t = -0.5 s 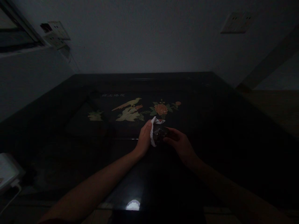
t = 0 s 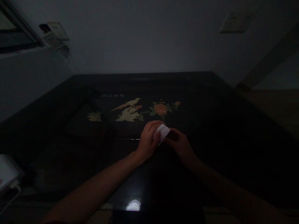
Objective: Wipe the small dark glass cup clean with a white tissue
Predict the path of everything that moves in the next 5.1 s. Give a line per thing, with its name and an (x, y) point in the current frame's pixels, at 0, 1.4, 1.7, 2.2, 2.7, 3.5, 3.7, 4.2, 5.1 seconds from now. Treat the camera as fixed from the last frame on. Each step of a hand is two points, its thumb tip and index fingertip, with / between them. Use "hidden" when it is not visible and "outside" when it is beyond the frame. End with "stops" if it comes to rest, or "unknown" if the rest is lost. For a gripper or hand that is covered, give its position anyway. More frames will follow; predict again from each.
small dark glass cup: (165, 135) (158, 133) (162, 133) (162, 133) (157, 134) (159, 133) (161, 132) (161, 133) (156, 134)
white tissue: (162, 133) (153, 128) (156, 132) (155, 133) (154, 126) (152, 128) (154, 131) (156, 130) (154, 126)
left hand: (160, 130)/(165, 126) (152, 120)/(159, 121) (154, 125)/(161, 124) (154, 124)/(161, 123) (153, 121)/(161, 122) (151, 120)/(160, 120) (152, 123)/(160, 122) (153, 124)/(160, 122) (151, 122)/(161, 122)

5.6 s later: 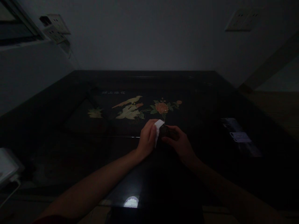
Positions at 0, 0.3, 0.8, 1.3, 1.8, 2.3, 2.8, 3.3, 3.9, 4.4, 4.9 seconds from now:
small dark glass cup: (164, 132) (164, 131) (159, 133) (157, 133) (160, 133) (164, 132) (158, 133) (159, 133) (164, 132) (162, 132) (165, 127)
white tissue: (158, 130) (158, 130) (153, 126) (156, 123) (153, 127) (159, 130) (153, 124) (153, 126) (159, 129) (154, 127) (153, 124)
left hand: (156, 124)/(164, 124) (156, 124)/(164, 123) (153, 120)/(162, 121) (154, 121)/(160, 122) (152, 120)/(160, 122) (156, 125)/(164, 124) (154, 119)/(160, 120) (151, 118)/(160, 120) (156, 124)/(165, 122) (151, 119)/(160, 120) (150, 116)/(157, 115)
right hand: (161, 138)/(165, 128) (161, 138)/(165, 129) (162, 137)/(164, 129) (161, 138)/(164, 129) (159, 139)/(165, 128) (161, 138)/(165, 130) (162, 136)/(165, 129) (161, 137)/(166, 129) (161, 138)/(167, 129) (160, 139)/(167, 129) (171, 128)/(170, 120)

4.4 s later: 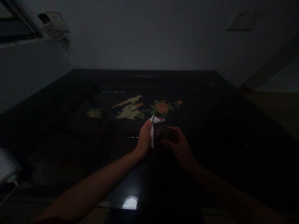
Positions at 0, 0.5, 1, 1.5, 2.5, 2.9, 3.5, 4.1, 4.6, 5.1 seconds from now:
small dark glass cup: (163, 133) (166, 128) (173, 130) (176, 128) (181, 125) (180, 127) (177, 131) (181, 129) (180, 131) (179, 133)
white tissue: (154, 128) (153, 125) (163, 130) (176, 137) (175, 141) (178, 147) (169, 129) (167, 135) (177, 147) (172, 134)
left hand: (151, 119)/(160, 120) (150, 116)/(157, 115) (167, 134)/(165, 122) (168, 144)/(178, 128) (174, 153)/(180, 133) (176, 157)/(186, 139) (168, 139)/(174, 122) (165, 142)/(175, 129) (173, 161)/(185, 140) (172, 147)/(178, 126)
right hand: (160, 140)/(167, 130) (171, 129)/(171, 121) (179, 123)/(174, 122) (189, 121)/(178, 124) (188, 119)/(176, 120) unknown

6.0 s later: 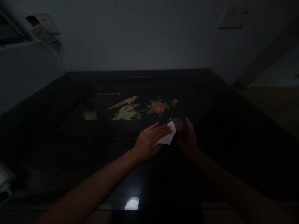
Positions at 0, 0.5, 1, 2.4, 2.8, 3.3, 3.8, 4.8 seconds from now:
small dark glass cup: (178, 127) (172, 124) (177, 130) (178, 129) (178, 127) (173, 124) (178, 128) (173, 125)
white tissue: (167, 135) (174, 144) (169, 131) (170, 132) (166, 129) (173, 141) (169, 129) (166, 129)
left hand: (163, 143)/(173, 132) (169, 154)/(181, 137) (167, 142)/(175, 124) (170, 145)/(175, 126) (164, 139)/(172, 125) (169, 152)/(179, 135) (166, 140)/(174, 124) (164, 139)/(170, 121)
right hand: (184, 117)/(177, 119) (183, 120)/(175, 123) (181, 121)/(175, 122) (179, 121)/(176, 122) (183, 120)/(177, 121) stops

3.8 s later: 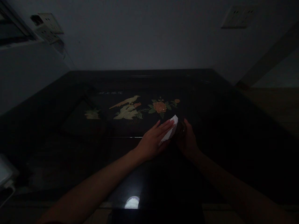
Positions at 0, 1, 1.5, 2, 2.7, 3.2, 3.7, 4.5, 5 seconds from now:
small dark glass cup: (179, 129) (175, 125) (172, 123) (174, 125) (177, 128) (176, 127) (175, 126) (177, 130) (176, 127)
white tissue: (170, 129) (167, 129) (173, 139) (176, 145) (165, 126) (173, 136) (173, 145) (166, 128) (174, 140)
left hand: (167, 140)/(176, 125) (165, 139)/(172, 121) (172, 152)/(180, 130) (172, 160)/(181, 138) (164, 136)/(170, 120) (174, 154)/(180, 128) (170, 158)/(180, 142) (164, 138)/(170, 121) (171, 157)/(181, 131)

